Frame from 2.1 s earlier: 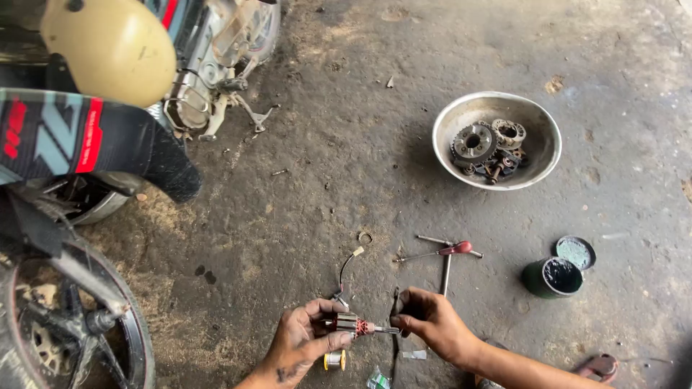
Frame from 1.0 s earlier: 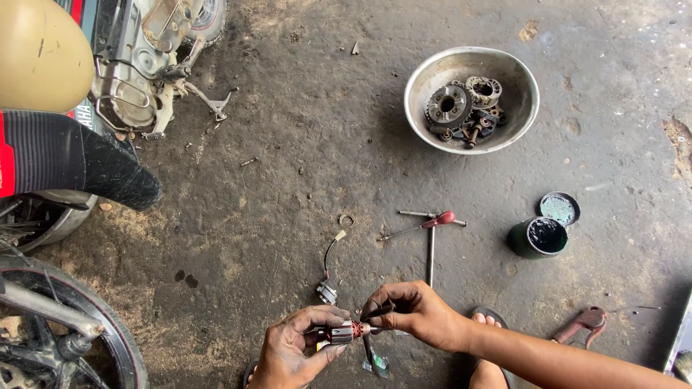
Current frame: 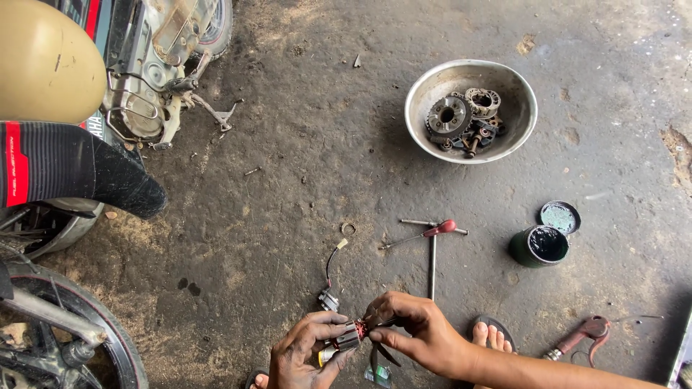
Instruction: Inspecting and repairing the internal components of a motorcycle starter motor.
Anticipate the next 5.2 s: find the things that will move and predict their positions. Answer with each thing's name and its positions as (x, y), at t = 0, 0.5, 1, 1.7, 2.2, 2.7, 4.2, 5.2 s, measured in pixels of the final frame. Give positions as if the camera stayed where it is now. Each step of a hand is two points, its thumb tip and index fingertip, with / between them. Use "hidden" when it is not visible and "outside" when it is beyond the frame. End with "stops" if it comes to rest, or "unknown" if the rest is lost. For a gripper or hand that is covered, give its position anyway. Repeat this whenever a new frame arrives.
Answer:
left hand: (350, 353)/(343, 333) (350, 354)/(343, 322) (355, 351)/(351, 340) (357, 358)/(349, 335) (360, 362)/(348, 335) (357, 351)/(346, 332) (359, 354)/(345, 338) (348, 360)/(346, 338)
right hand: (373, 344)/(373, 329) (376, 335)/(375, 328) (376, 346)/(377, 337) (376, 350)/(380, 341) (377, 342)/(380, 337) (377, 338)/(381, 332) (376, 336)/(380, 332) (381, 321)/(370, 318)

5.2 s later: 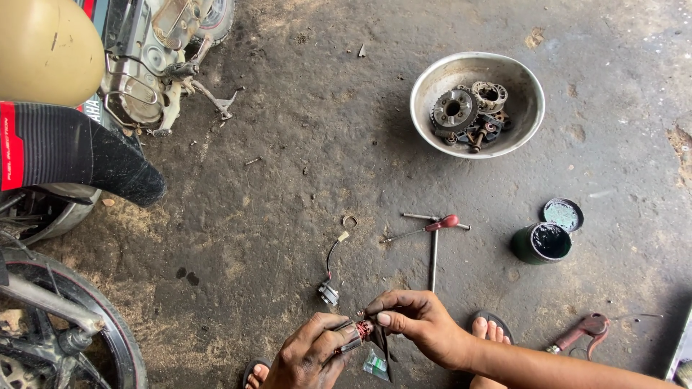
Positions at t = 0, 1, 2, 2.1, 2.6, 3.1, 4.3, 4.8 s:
starter motor armature with copper windings: (350, 338) (359, 342) (357, 329) (355, 330) (354, 331) (352, 330) (374, 306) (380, 327)
dark strip of sandpaper: (382, 338) (381, 339) hidden hidden hidden hidden (347, 329) (352, 348)
left hand: (349, 355)/(348, 334) (354, 358)/(355, 330) (362, 348)/(351, 310) (359, 345)/(349, 319) (369, 348)/(359, 323) (367, 331)/(357, 310) (332, 326)/(349, 301) (351, 323)/(359, 309)
right hand: (384, 317)/(372, 313) (379, 355)/(383, 342) (375, 332)/(379, 323) (376, 331)/(380, 324) (380, 330)/(378, 319) (379, 329)/(372, 314) (382, 325)/(371, 295) (394, 345)/(381, 318)

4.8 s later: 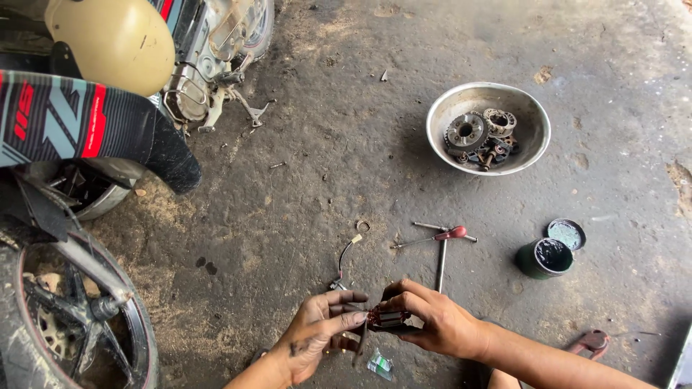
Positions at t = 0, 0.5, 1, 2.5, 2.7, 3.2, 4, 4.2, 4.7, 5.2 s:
starter motor armature with copper windings: (388, 319) (382, 328) (378, 312) (380, 313) (379, 315) (380, 314) (378, 312) stops
dark strip of sandpaper: (362, 337) (359, 328) hidden hidden hidden hidden (361, 304) hidden hidden hidden
left hand: (362, 312)/(369, 303) (363, 343)/(366, 319) (348, 320)/(354, 307) (354, 323)/(355, 316) (354, 324)/(354, 318) (357, 320)/(356, 310) (350, 320)/(352, 312) (349, 321)/(352, 314) (351, 322)/(353, 314) (348, 317)/(353, 308)
right hand: (401, 338)/(390, 310) (395, 343)/(383, 327) (393, 324)/(380, 312) (373, 316)/(377, 326) (377, 334)/(370, 302) (375, 304)/(375, 318) (371, 307)/(373, 327) (376, 337)/(372, 304) (370, 321)/(368, 311) (372, 304)/(372, 321)

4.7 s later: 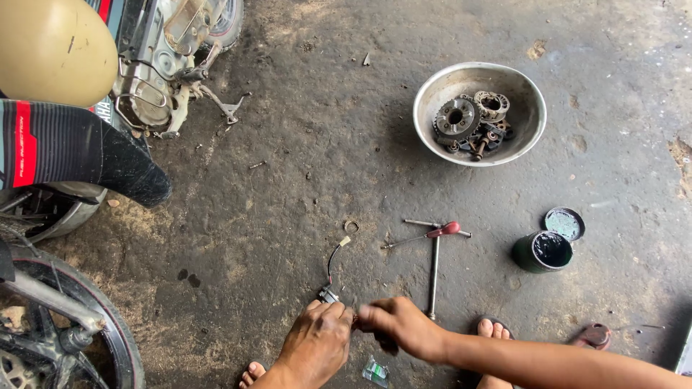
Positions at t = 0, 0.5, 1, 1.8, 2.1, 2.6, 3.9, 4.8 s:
left hand: (344, 332)/(345, 323) (340, 327)/(345, 317) (340, 326)/(344, 316) (342, 324)/(345, 312) (342, 326)/(343, 316) (342, 327)/(344, 316) (340, 330)/(341, 317) (360, 343)/(360, 308)
right hand: (363, 334)/(361, 320) (365, 316)/(365, 330) (363, 347)/(356, 312) (362, 341)/(362, 304) (362, 350)/(357, 306) (361, 338)/(370, 322) (366, 347)/(359, 310) (378, 333)/(369, 311)

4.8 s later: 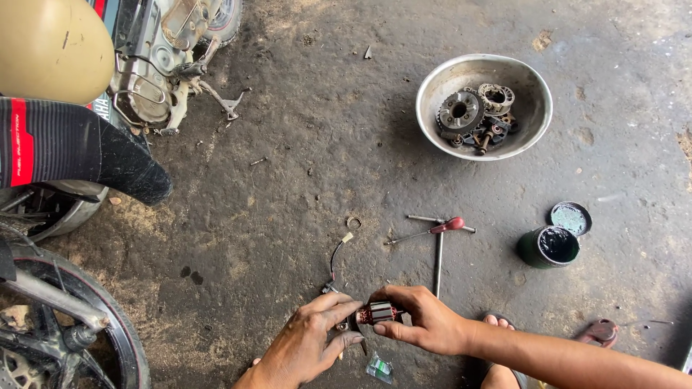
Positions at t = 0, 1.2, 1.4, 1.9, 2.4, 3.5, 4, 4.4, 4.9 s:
starter motor armature with copper windings: (379, 312) (370, 317) (368, 326) (371, 324) (370, 322) (373, 319) (374, 315) (373, 320) (374, 322)
left hand: (360, 340)/(360, 305) (344, 329)/(347, 319) (343, 333)/(346, 325) (343, 332)/(345, 323) (345, 325)/(348, 316) (346, 325)/(348, 320) (353, 332)/(350, 324) stops
right hand: (378, 330)/(370, 308) (366, 326)/(375, 331) (378, 342)/(362, 317) (363, 350)/(359, 315) (363, 320)/(361, 331) (363, 314)/(363, 326) (371, 308)/(374, 315) (373, 327)/(368, 295) (374, 349)/(361, 313)

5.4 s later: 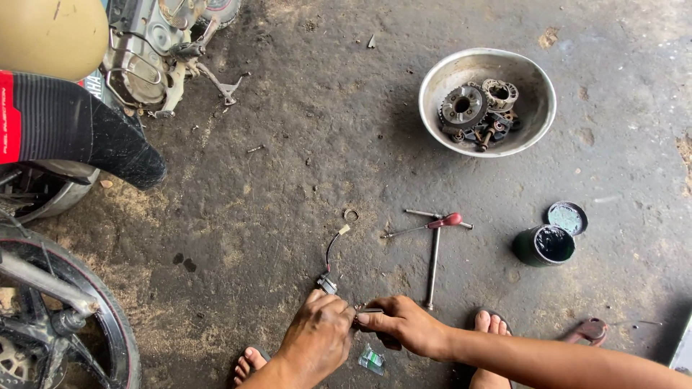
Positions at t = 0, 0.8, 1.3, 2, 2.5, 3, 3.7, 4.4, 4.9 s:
right hand: (362, 325)/(364, 321) (360, 309)/(359, 327) (363, 317)/(361, 289) (367, 316)/(369, 327) (372, 351)/(368, 310) (364, 334)/(369, 311) (364, 328)/(370, 310) (366, 346)/(363, 307) (366, 314)/(377, 319)

